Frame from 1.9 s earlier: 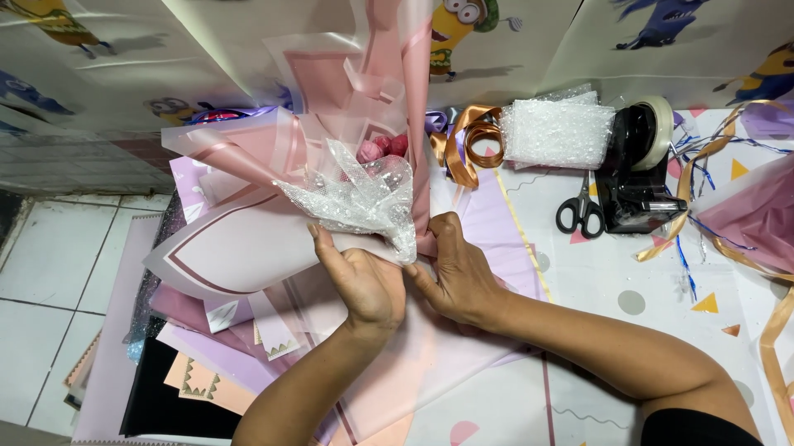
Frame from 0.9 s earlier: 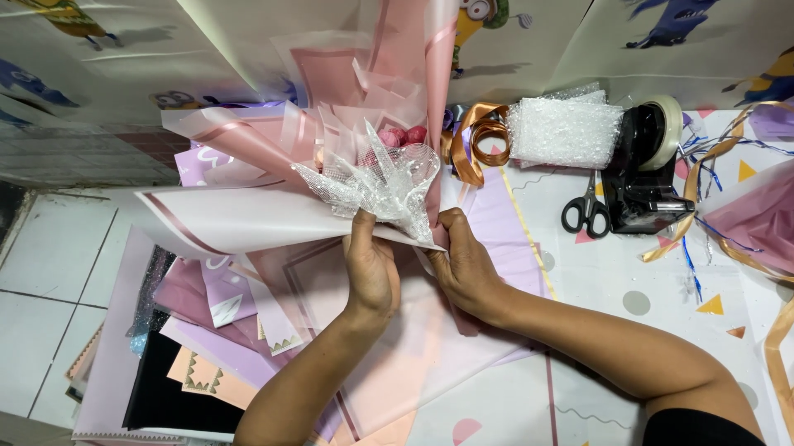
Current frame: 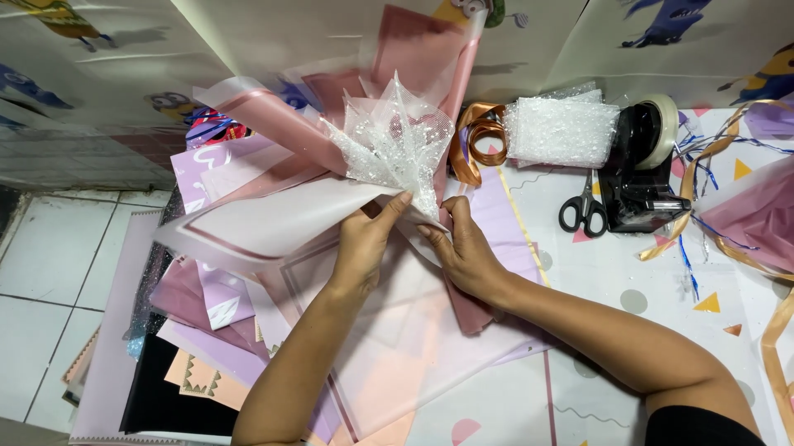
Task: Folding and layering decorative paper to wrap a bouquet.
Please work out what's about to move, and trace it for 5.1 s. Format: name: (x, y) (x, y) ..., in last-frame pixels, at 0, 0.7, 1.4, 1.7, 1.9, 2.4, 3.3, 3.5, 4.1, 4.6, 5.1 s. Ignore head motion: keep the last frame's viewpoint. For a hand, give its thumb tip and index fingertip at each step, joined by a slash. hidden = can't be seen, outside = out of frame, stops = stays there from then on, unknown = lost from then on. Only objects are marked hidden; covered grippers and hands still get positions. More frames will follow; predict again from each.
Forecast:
pink paper-wrapped bouquet: (391, 151) (392, 155) (398, 158) (396, 158) (397, 158) (390, 155) (373, 172) (372, 173) (374, 173) stops
left hand: (418, 186)/(392, 178) (426, 181)/(391, 177) (403, 184)/(330, 160) (397, 175)/(322, 170) (399, 169)/(320, 173) (403, 188)/(327, 173) (308, 210)/(318, 169) (302, 210)/(299, 170) (289, 205)/(299, 172) (296, 194)/(304, 169) (326, 191)/(313, 177)
right hand: (424, 225)/(438, 218) (419, 231)/(436, 219) (416, 226)/(437, 219) (410, 236)/(437, 218) (408, 225)/(437, 201) (410, 241)/(433, 184) (401, 267)/(426, 191) (402, 278)/(427, 197) (402, 276)/(426, 201) (413, 246)/(420, 206) (413, 242)/(424, 213)

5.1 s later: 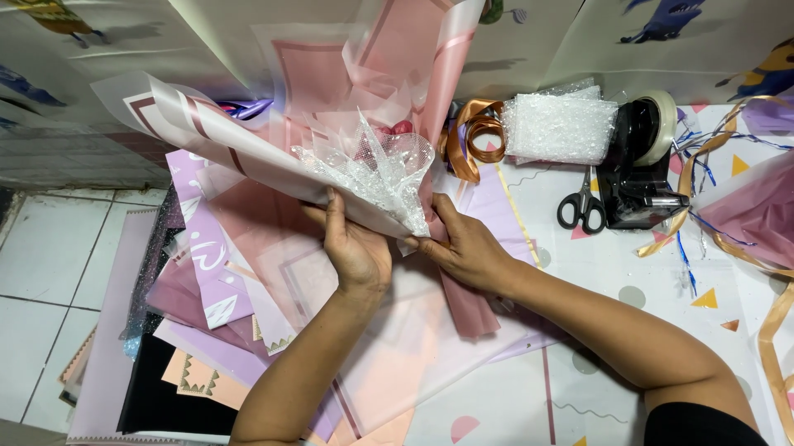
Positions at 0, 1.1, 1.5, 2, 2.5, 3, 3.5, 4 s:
pink paper-wrapped bouquet: (378, 168) (382, 168) (383, 173) (385, 172) (380, 185) (383, 209) (392, 202) (396, 202)
left hand: (325, 188)/(311, 174) (336, 178)/(302, 176) (328, 186)/(319, 175) (323, 194)/(326, 175) (337, 232)/(304, 213) (343, 253)/(337, 230) (383, 232)/(332, 232) (429, 277)/(439, 270)
right hand: (412, 240)/(423, 210) (420, 240)/(434, 226) (413, 246)/(431, 233) (418, 242)/(436, 227) (422, 245)/(440, 233) (436, 256)/(447, 244) (442, 238)/(452, 233) (443, 237)/(453, 233)

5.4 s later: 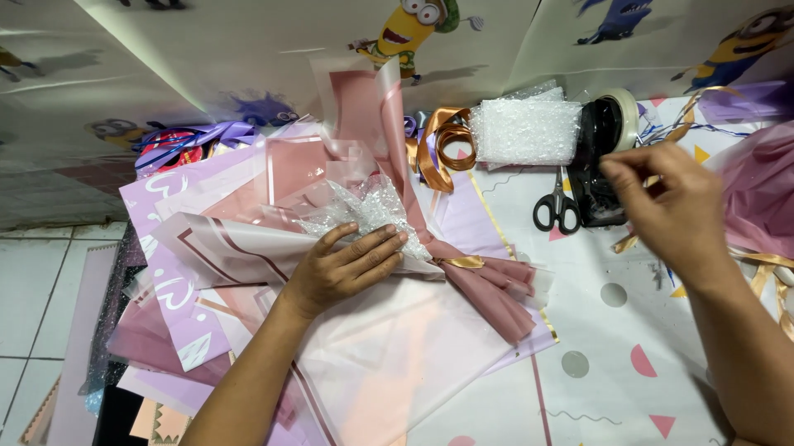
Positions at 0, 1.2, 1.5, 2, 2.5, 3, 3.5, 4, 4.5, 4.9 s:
piece of clear tape: hidden (638, 208) (622, 231) (445, 257) (408, 243) (408, 246) hidden hidden hidden hidden
right hand: (608, 165)/(610, 161) (633, 211)/(636, 226) (620, 225)/(625, 244) (466, 284)/(442, 271) (430, 267)/(388, 258) (437, 270)/(394, 251) (438, 274)/(393, 248) (429, 277)/(395, 239) (425, 276)/(391, 254) (429, 263)/(405, 217)

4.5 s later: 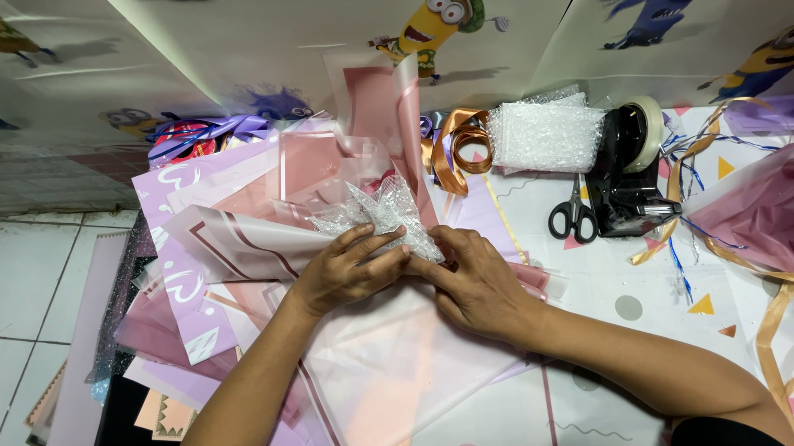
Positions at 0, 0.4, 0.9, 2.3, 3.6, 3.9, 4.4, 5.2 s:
pink paper-wrapped bouquet: (376, 217) (376, 216) (375, 218) (359, 239) (359, 243) (362, 239) (360, 239) (353, 239)
translucent white sheet with mauve border: (401, 347) (401, 347) (401, 347) (401, 347) (401, 347) (401, 347) (408, 340) (448, 276)
left hand: (402, 263)/(408, 259) (406, 263)/(411, 256) (409, 263)/(414, 255) (409, 282)/(422, 274) (408, 279)/(422, 270) (410, 280)/(425, 268) (410, 274)/(429, 266) (411, 274)/(423, 266)
right hand: (439, 282)/(405, 258) (443, 269)/(421, 221) (439, 282)/(441, 221) (431, 318)/(414, 247) (467, 244)/(460, 236) (453, 263)/(451, 238) (453, 258)/(456, 245) (483, 223)/(481, 226)

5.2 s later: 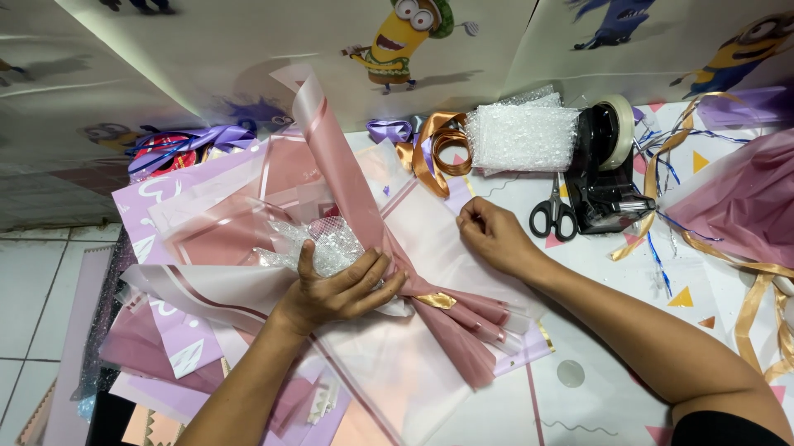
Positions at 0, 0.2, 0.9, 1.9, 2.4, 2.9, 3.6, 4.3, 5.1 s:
pink paper-wrapped bouquet: (333, 245) (332, 244) (322, 239) (319, 250) (315, 252) (316, 254) (308, 251) stops
translucent white sheet with mauve border: (428, 279) (453, 265) (456, 267) (458, 267) (491, 218) (556, 146) (468, 252) (473, 273) (530, 188)
translucent white sheet with mauve border: hidden hidden hidden hidden hidden hidden (442, 205) (442, 228) (449, 275)
left hand: (389, 278)/(402, 270) (388, 276)/(403, 269) (376, 272)/(387, 263) (421, 338)/(434, 286) (419, 342)/(414, 286) (428, 323)/(422, 285) (404, 288)/(414, 291) (409, 319)/(401, 315) (394, 334)/(399, 335)
right hand: (465, 225)/(464, 227) (492, 204)/(499, 208) (470, 232)/(492, 197) (480, 215)/(488, 211) (559, 135)/(565, 137) (696, 72)/(707, 86) (487, 227)/(496, 189) (496, 211)/(507, 205) (641, 128)/(653, 119)

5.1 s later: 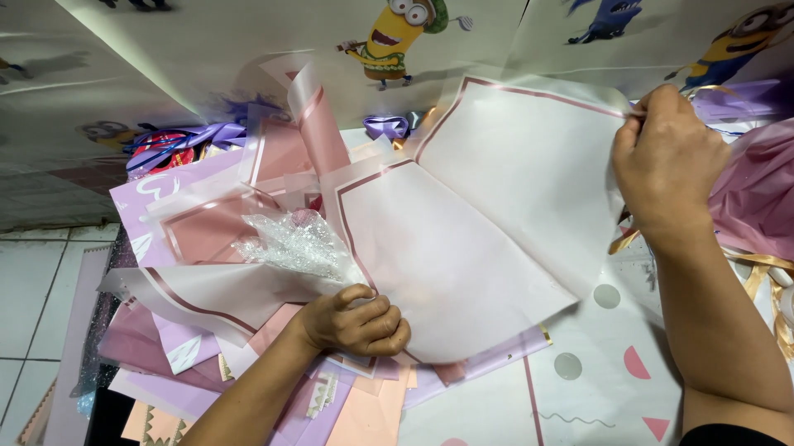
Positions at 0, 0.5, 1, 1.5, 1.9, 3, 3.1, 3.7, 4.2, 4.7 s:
translucent white sheet with mauve border: (527, 180) (548, 173) (503, 192) (524, 204) (537, 206) (549, 206) (550, 208) (546, 214) (549, 219) (557, 218)
translucent white sheet with mauve border: (447, 266) (455, 284) (441, 287) (438, 296) (443, 299) (390, 284) (387, 282) (346, 236) (363, 263) (369, 213)
left hand: (393, 325)/(397, 326) (407, 339)/(412, 347) (420, 324)/(422, 323) (404, 322)/(417, 329) (398, 327)/(417, 334) (304, 313)/(326, 324) (285, 314)/(315, 316) (231, 226)/(256, 255) (247, 257)/(278, 287) (308, 253)/(315, 276)
right hand: (637, 121)/(649, 111) (668, 101)/(691, 80) (497, 208)/(521, 140) (461, 245)/(454, 203) (478, 229)/(470, 197) (487, 213)/(483, 178) (486, 213)/(483, 179) (483, 216)/(483, 178) (491, 202)/(495, 207) (493, 192)/(466, 205)

